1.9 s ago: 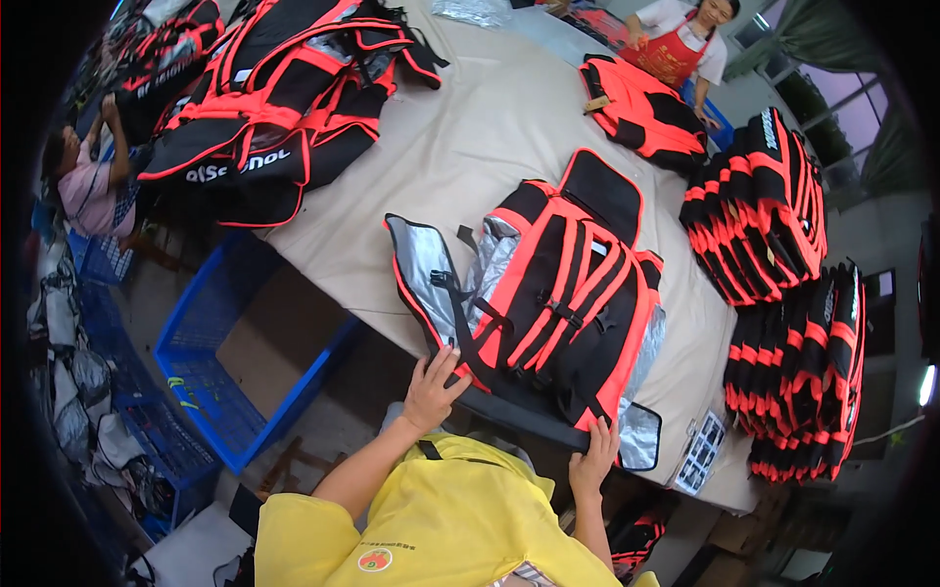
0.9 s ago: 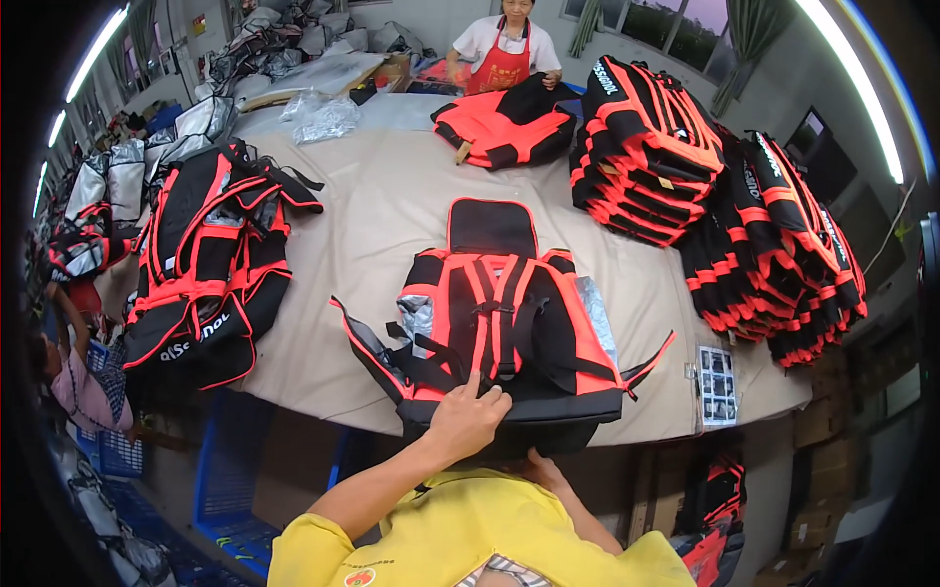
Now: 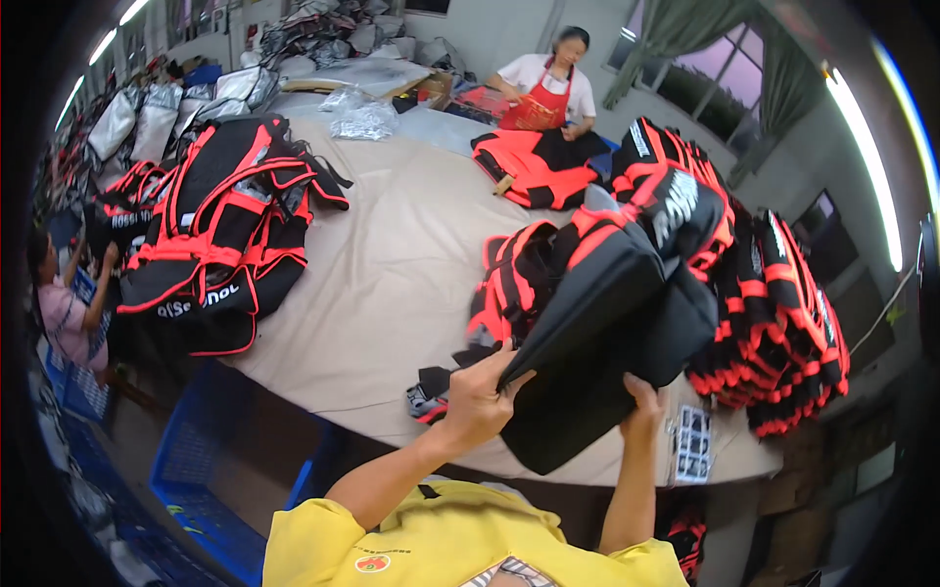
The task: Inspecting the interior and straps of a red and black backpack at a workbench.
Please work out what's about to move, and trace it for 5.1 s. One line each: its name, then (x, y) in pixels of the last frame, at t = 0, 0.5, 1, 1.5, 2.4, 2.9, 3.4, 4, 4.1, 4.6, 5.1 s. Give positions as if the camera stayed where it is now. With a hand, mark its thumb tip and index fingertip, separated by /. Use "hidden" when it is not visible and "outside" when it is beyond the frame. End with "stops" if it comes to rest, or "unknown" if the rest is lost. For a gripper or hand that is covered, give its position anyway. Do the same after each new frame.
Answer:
red and black backpack: (595, 301) (486, 351) (489, 353) (504, 334) (500, 337) (494, 339) (503, 331) (494, 326) (492, 328) (494, 326) (504, 331)
left hand: (527, 372)/(526, 351) (473, 461)/(474, 461) (425, 403)/(434, 370) (442, 367)/(429, 347) (457, 397)/(444, 363) (457, 405)/(442, 373) (461, 398)/(448, 366) (466, 417)/(435, 381) (467, 418)/(435, 381) (464, 422)/(441, 384) (453, 421)/(432, 380)
right hand: (626, 378)/(638, 354) (457, 433)/(455, 393) (574, 449)/(580, 416) (563, 395)/(573, 378) (524, 414)/(549, 389) (523, 420)/(544, 395) (534, 399)/(553, 385) (476, 365)/(483, 349) (474, 355)/(483, 353) (463, 416)/(463, 411) (552, 388)/(554, 387)

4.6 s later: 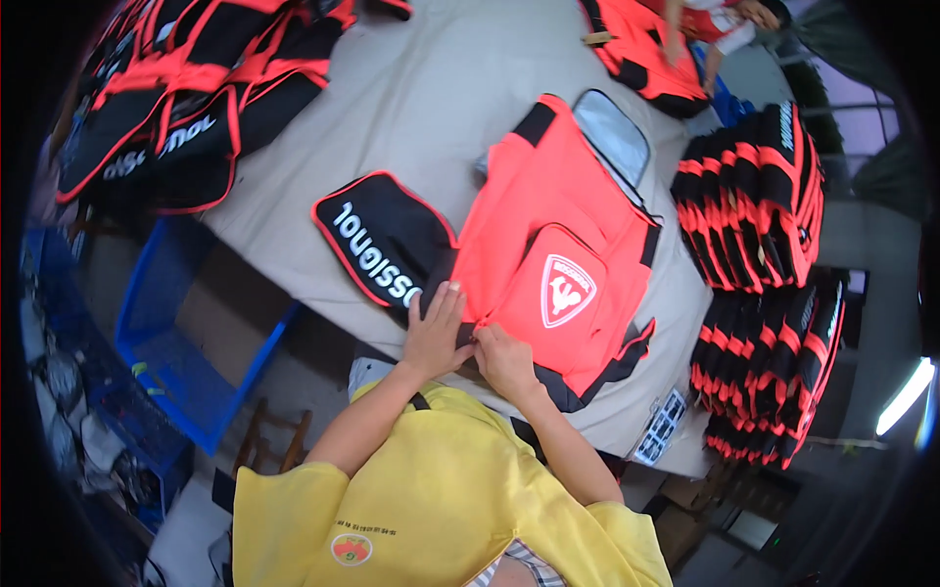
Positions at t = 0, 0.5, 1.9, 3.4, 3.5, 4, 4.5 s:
red and black backpack: (551, 247) (558, 251) (544, 279) (546, 284) (543, 284) (539, 290) (542, 279)
left hand: (472, 346)/(461, 295) (460, 339)/(451, 287) (432, 314)/(429, 277) (467, 402)/(471, 388) (468, 402)/(472, 390) (459, 400)/(465, 386) (453, 385)/(452, 370)
right hand: (477, 346)/(478, 339) (580, 338)/(582, 335) (527, 402)/(512, 395) (544, 470)/(551, 467) (531, 450)/(542, 441) (545, 449)/(561, 439) (530, 431)/(542, 420)

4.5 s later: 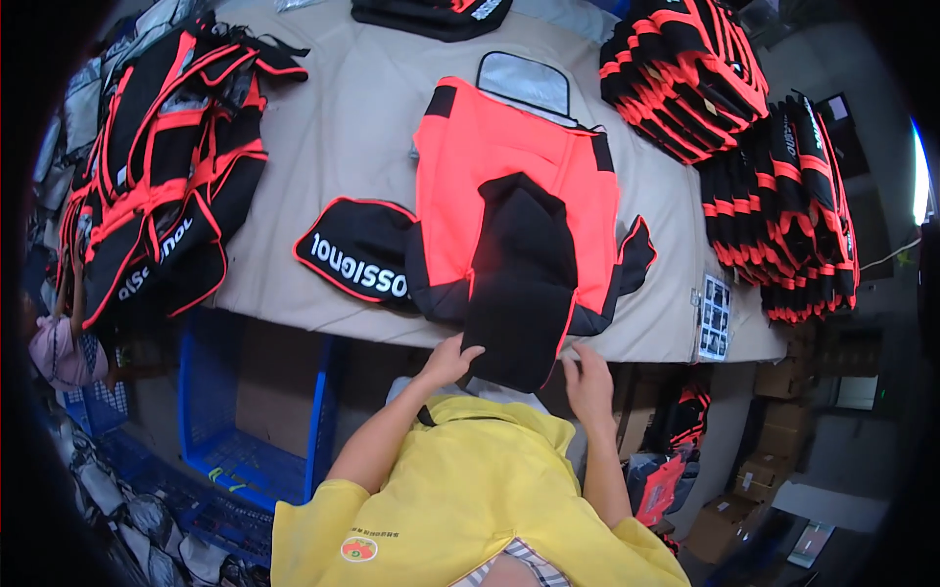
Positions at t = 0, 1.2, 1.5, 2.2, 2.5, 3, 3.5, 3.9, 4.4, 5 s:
red and black backpack: (517, 217) (481, 231) (485, 213) (513, 208) (514, 206) (514, 204) (511, 203) (512, 209) (515, 184) (515, 193)
left hand: (481, 348)/(477, 337) (515, 275)/(514, 267) (487, 258)/(462, 208) (478, 251)/(485, 197) (490, 182)/(496, 173) (531, 182)/(529, 175) (522, 264)/(514, 249) (528, 266)/(516, 253) (542, 304)/(536, 282) (432, 421)/(542, 404)
right hand: (566, 361)/(574, 347) (458, 222)/(455, 209) (478, 226)/(477, 236) (549, 327)/(534, 307) (533, 323)/(533, 310) (501, 271)/(494, 265) (523, 235)/(525, 219) (505, 236)/(487, 242) (486, 259)/(441, 260) (584, 253)/(578, 228)

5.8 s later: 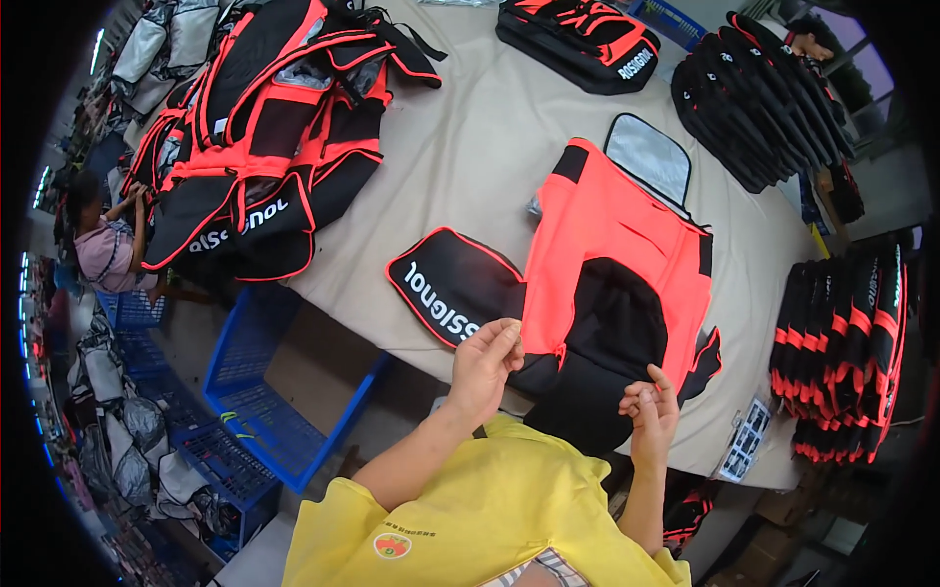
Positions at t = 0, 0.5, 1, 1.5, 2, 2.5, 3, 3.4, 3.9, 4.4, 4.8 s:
red and black backpack: (617, 279) (617, 279) (617, 279) (615, 294) (607, 303) (597, 299) (599, 286) (603, 293) (603, 288) (603, 282) (626, 274)
left hand: (512, 328)/(518, 325) (544, 384)/(544, 375) outside (581, 415)/(601, 356) (564, 435)/(594, 380) (629, 313)/(623, 283) (644, 238)/(644, 229) (688, 266)/(685, 263) (610, 213)/(602, 186) (640, 204)/(622, 196) (659, 315)/(635, 308)
right hand: (644, 390)/(648, 367) (622, 398)/(627, 375) (624, 424)/(635, 404) (771, 487)/(770, 456) (821, 417)/(810, 367) (647, 275)/(668, 262) (641, 288)/(661, 271) (653, 294)/(663, 292) (643, 225)/(651, 232) (668, 221)/(671, 218) (656, 328)/(672, 327)

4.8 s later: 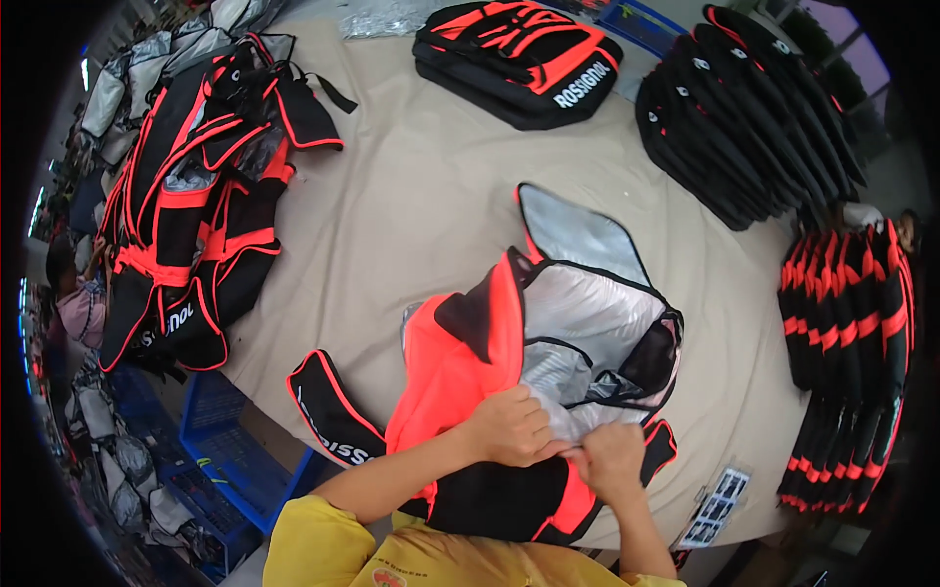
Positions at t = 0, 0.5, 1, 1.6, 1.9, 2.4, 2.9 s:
red and black backpack: (529, 389) (546, 438) (550, 431) (550, 439) (560, 430) stops
left hand: (563, 444)/(531, 437) (543, 480)/(517, 478) (495, 343)/(464, 284) (465, 361)/(484, 314) (537, 367)/(545, 337) (628, 425)/(620, 436) (625, 415)/(622, 427)
right hand: (567, 449)/(588, 448) (552, 494)/(572, 494) (530, 514)/(543, 513) (550, 507)/(565, 502) (534, 500)/(546, 496) (530, 508)/(540, 503) (541, 507)/(549, 500)

